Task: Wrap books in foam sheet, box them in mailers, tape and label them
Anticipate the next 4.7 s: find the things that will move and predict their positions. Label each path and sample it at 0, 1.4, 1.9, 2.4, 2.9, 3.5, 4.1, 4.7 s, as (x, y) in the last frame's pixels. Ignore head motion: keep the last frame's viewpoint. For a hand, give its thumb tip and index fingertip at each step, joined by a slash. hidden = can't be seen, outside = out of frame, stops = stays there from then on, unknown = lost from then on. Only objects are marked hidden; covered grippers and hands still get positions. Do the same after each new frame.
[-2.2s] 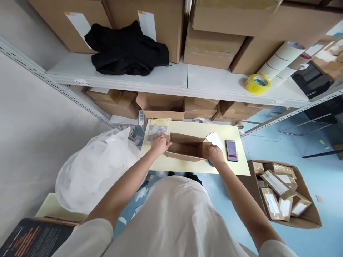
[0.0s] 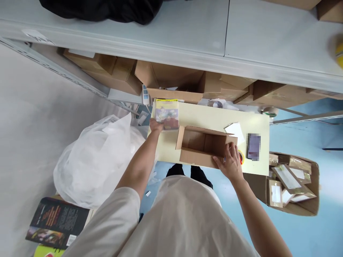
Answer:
small brown cardboard mailer box: (205, 146) (198, 151) (197, 152) (199, 148) (197, 146) (201, 145) (199, 142) (200, 137)
foam-wrapped book with yellow edge: (167, 114) (212, 151) (210, 152) (213, 152) (207, 150) (207, 164) stops
left hand: (165, 124)/(156, 118) (193, 134)/(198, 127) (190, 134)/(196, 131) (191, 138)/(197, 133) (190, 138)/(192, 135) (184, 161)/(178, 138) (185, 157)/(187, 146) (179, 140)/(183, 132)
right hand: (215, 156)/(226, 143) (211, 158)/(221, 142) (211, 157)/(221, 140) (212, 155)/(221, 140) (212, 156)/(221, 139) (223, 150)/(224, 139) (214, 162)/(211, 151) (216, 142)/(225, 124)

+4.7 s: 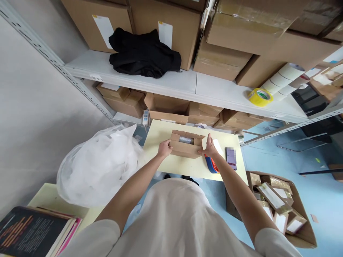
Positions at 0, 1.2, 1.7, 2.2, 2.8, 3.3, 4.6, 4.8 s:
blue and orange tape dispenser: (212, 164) (215, 160) (220, 149) (201, 145) stops
left hand: (171, 148)/(174, 142) (184, 158)/(184, 145) (182, 157)/(185, 147) (185, 158)/(186, 146) (190, 140)/(189, 143) (187, 140)/(190, 143) (175, 146)/(175, 144) unknown
right hand: (199, 150)/(204, 136) (210, 166)/(211, 160) (223, 151)/(221, 157) (203, 142)/(209, 148) (205, 142)/(210, 149) (206, 142)/(211, 149) (204, 143)/(212, 150) (204, 143)/(212, 150)

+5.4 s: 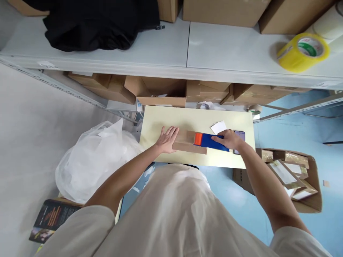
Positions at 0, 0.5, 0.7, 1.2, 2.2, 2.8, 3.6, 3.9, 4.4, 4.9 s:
small brown cardboard mailer box: (186, 141) (174, 138) (170, 137) (170, 138) (172, 136) (172, 137) (173, 136) (174, 136) (179, 136) (177, 134)
blue and orange tape dispenser: (210, 141) (208, 140) (205, 140) (213, 145) (217, 145) stops
left hand: (176, 151)/(178, 129) (166, 148)/(169, 128) (179, 153)/(181, 130) (190, 153)/(195, 137) (174, 137)/(170, 123) (156, 136)/(157, 129) (158, 143)/(156, 130) (158, 139)/(158, 129) (166, 134)/(164, 130) (188, 144)/(186, 122)
right hand: (212, 138)/(223, 144) (211, 139)/(219, 143) (206, 138)/(214, 142) (213, 143)/(221, 149) (215, 152)/(216, 149) (186, 155)/(195, 139) (186, 149)/(192, 136) (189, 146)/(190, 136) (192, 138)/(195, 132) (209, 153)/(213, 150)

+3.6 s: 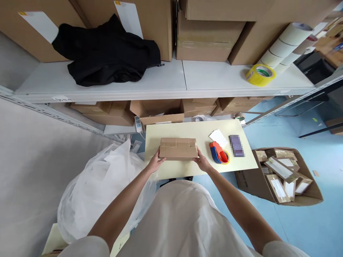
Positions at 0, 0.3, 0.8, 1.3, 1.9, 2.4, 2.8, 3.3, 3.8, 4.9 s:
small brown cardboard mailer box: (178, 148) (179, 149) (183, 149) (181, 146) (184, 147) (186, 149) (186, 149) (187, 149) (186, 148) (184, 146)
blue and orange tape dispenser: (219, 153) (219, 153) (219, 153) (218, 153) (216, 154) (220, 153) (216, 157) (207, 170) (204, 169) (199, 155)
left hand: (166, 158)/(162, 146) (165, 154)/(164, 145) (171, 148)/(168, 145) (194, 154)/(188, 134) (204, 144)/(200, 132) (218, 139)/(214, 141) (210, 143)/(205, 143) (195, 146)/(194, 145) (197, 151)/(196, 147) (187, 139)/(186, 133)
right hand: (193, 159)/(196, 146) (195, 155)/(194, 146) (196, 148)/(197, 142) (214, 159)/(217, 156) (222, 159)/(221, 159) (229, 153)/(225, 159) (222, 154)/(218, 162) (208, 164)/(206, 170) (206, 164)/(202, 170) (202, 148)/(198, 150)

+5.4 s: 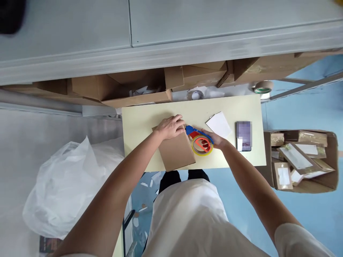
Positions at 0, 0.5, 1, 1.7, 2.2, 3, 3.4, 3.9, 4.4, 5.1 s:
small brown cardboard mailer box: (175, 146) (175, 146) (175, 146) (162, 145) (163, 144) (172, 141) (173, 140) (167, 137) (162, 139) (162, 141)
blue and orange tape dispenser: (200, 141) (202, 142) (204, 168) (195, 137) (197, 169) (197, 133) (203, 172) (200, 137) (199, 141) (205, 137)
left hand: (184, 129)/(184, 125) (184, 129)/(183, 125) (176, 124)/(175, 121) (175, 143)/(170, 125) (176, 143)/(170, 124) (176, 138)/(171, 117) (177, 135)/(171, 115) (168, 142)/(155, 125) (176, 144)/(176, 124) (177, 148)/(178, 128)
right hand: (201, 129)/(197, 133) (208, 153)/(205, 137) (207, 177)/(208, 160) (201, 146)/(197, 131) (201, 179)/(200, 161) (202, 142)/(198, 127) (207, 182)/(205, 164) (205, 147)/(202, 134) (206, 146)/(201, 135) (206, 136)/(194, 135)

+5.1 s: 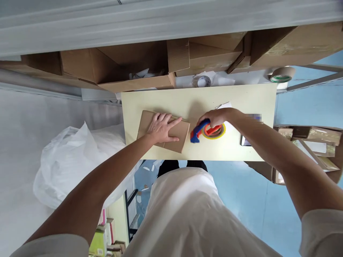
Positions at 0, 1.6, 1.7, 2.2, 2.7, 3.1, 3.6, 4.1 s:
small brown cardboard mailer box: (163, 131) (166, 133) (166, 132) (165, 132) (168, 130) (171, 143) (175, 137) (175, 134)
blue and orange tape dispenser: (209, 130) hidden outside outside stops
left hand: (178, 140)/(180, 118) (157, 138)/(156, 127) (157, 138)/(156, 127) (155, 144)/(138, 125) (155, 148)/(151, 133) (149, 144)/(152, 140) (154, 139)/(159, 142) (154, 137)/(158, 136)

